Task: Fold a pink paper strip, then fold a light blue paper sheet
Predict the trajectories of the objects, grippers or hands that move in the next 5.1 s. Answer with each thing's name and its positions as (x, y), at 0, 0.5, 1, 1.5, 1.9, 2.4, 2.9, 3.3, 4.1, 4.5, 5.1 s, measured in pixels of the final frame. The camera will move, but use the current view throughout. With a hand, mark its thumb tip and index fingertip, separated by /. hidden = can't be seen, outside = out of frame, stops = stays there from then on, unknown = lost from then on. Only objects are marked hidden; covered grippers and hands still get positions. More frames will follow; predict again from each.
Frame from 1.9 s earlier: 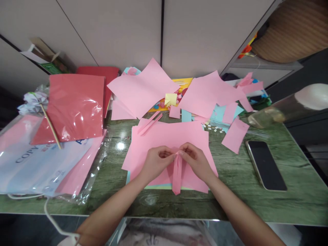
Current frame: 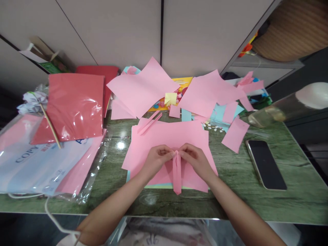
folded pink paper strip: (177, 172) (175, 172) (177, 173) (177, 176) (174, 178) (174, 177) (174, 176) (172, 174) (171, 173) stops

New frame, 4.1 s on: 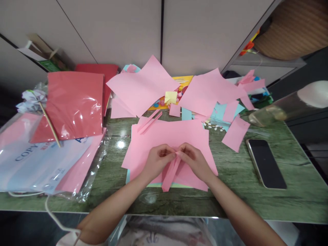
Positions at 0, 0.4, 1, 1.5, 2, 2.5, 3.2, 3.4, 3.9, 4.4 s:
folded pink paper strip: (171, 172) (169, 174) (169, 173) (169, 176) (171, 175) (175, 173) (174, 167) (171, 161) (169, 150) (175, 143)
left hand: (177, 154)/(175, 156) (177, 154)/(175, 156) (178, 155)/(175, 157) (177, 154)/(175, 157) (177, 155)/(174, 158) (175, 153)/(175, 156) (167, 144)/(165, 146) (164, 141)/(160, 142) (156, 138)/(153, 138) (158, 140)/(156, 139)
right hand: (178, 152)/(180, 156) (177, 153)/(180, 157) (177, 154)/(179, 158) (178, 154)/(181, 158) (178, 152)/(179, 158) (179, 151)/(182, 158) (178, 165)/(173, 150) (179, 170)/(174, 160) (182, 163)/(182, 163) (193, 144)/(193, 141)

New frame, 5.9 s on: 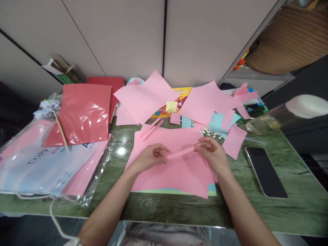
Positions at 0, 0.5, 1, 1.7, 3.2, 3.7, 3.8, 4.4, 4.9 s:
folded pink paper strip: (181, 152) (180, 160) (178, 159) (181, 158) (181, 159) (182, 159) (183, 158) (188, 151) (186, 153)
left hand: (168, 162)/(170, 154) (179, 165)/(177, 163) (179, 164)/(179, 164) (180, 167)/(181, 166) (181, 164)/(178, 165) (181, 166)/(176, 168) (182, 165)/(177, 169) (178, 160)/(177, 161) (179, 164)/(178, 160)
right hand: (196, 147)/(199, 142) (185, 152)/(188, 147) (177, 159)/(178, 157) (182, 157)/(181, 159) (181, 155)/(184, 160) (188, 150)/(188, 154) (189, 150)/(190, 154) (204, 142)/(205, 146) (201, 142)/(202, 150)

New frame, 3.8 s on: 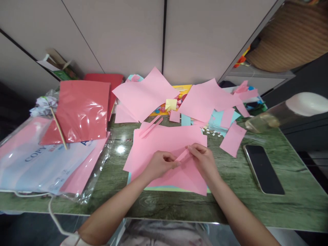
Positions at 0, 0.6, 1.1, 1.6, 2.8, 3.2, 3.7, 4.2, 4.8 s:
folded pink paper strip: (182, 156) (188, 149) (186, 151) (177, 156) (186, 148) (184, 145) (183, 145) (149, 123) (152, 125)
left hand: (181, 163)/(176, 166) (177, 157)/(176, 158) (178, 162)/(178, 158) (180, 159)/(178, 165) (171, 154)/(173, 160) (167, 148)/(164, 151) (166, 146)/(164, 152) (137, 129)/(140, 128) (186, 196)/(188, 176)
right hand: (188, 147)/(189, 152) (204, 140)/(204, 144) (201, 140)/(202, 148) (177, 154)/(179, 155) (205, 141)/(202, 141) (207, 142)/(207, 146) (204, 140)/(202, 143) (215, 139)/(209, 134) (219, 171)/(220, 158)

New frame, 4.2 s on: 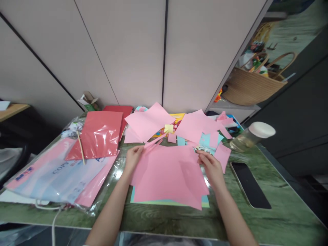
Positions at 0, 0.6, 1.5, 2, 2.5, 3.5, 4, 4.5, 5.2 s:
light blue paper sheet: (168, 201) (168, 201) (203, 190) (186, 179) (183, 177) hidden hidden (216, 159) (181, 195)
large pink paper sheet: (168, 174) (168, 174) (166, 173) (158, 171) (155, 170) (164, 172) (165, 157) stops
left hand: (143, 148)/(145, 147) (183, 209)/(185, 189) (192, 204)/(190, 187) (175, 180)/(177, 189) (172, 177)/(171, 188) (183, 194)/(188, 186) (192, 199)/(185, 176) (177, 195)/(178, 190) (166, 177)/(168, 173)
right hand: (201, 154)/(197, 151) (209, 183)/(210, 172) (203, 185)/(200, 174) (190, 201)/(195, 186) (191, 202)/(189, 186) unknown

